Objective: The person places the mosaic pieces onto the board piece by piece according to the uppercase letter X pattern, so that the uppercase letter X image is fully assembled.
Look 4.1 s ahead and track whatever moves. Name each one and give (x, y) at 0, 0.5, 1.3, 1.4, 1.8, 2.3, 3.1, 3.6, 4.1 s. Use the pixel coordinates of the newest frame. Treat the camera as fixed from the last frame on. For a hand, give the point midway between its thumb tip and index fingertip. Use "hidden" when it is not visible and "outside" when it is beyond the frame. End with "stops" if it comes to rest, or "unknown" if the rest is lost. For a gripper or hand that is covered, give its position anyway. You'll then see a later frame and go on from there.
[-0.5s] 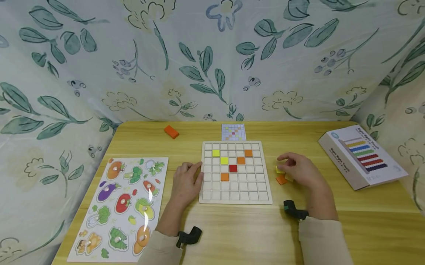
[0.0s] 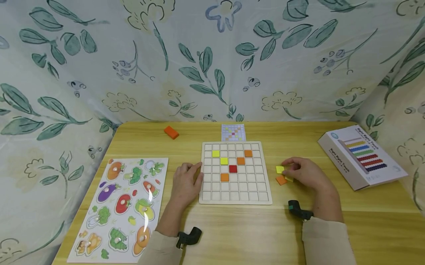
yellow square mosaic tile: (280, 169) (280, 168) (273, 166) (270, 166) (256, 170) (245, 175) (242, 176) stops
right hand: (286, 169) (286, 169) (279, 168) (276, 168) (263, 172) (251, 177) (248, 179) (249, 178) (266, 171)

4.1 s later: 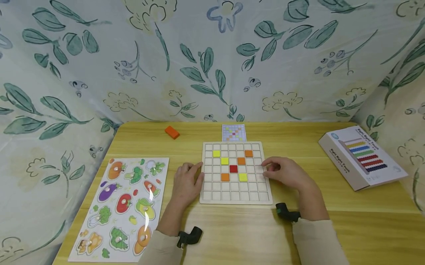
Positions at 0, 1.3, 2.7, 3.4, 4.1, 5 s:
orange square mosaic tile: hidden (277, 175) (272, 171) (255, 174) (233, 181) (217, 186)
right hand: (266, 171) (283, 176) (278, 174) (261, 177) (239, 185) (223, 187)

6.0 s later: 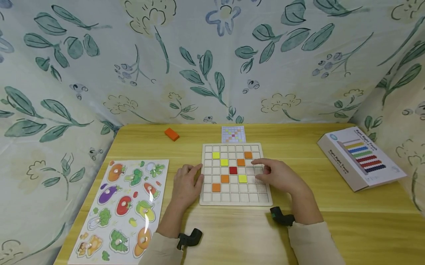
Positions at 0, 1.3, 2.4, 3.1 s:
yellow square mosaic tile: hidden (289, 177) (257, 184) (252, 187)
right hand: (258, 170) (295, 179) (264, 186) (259, 190)

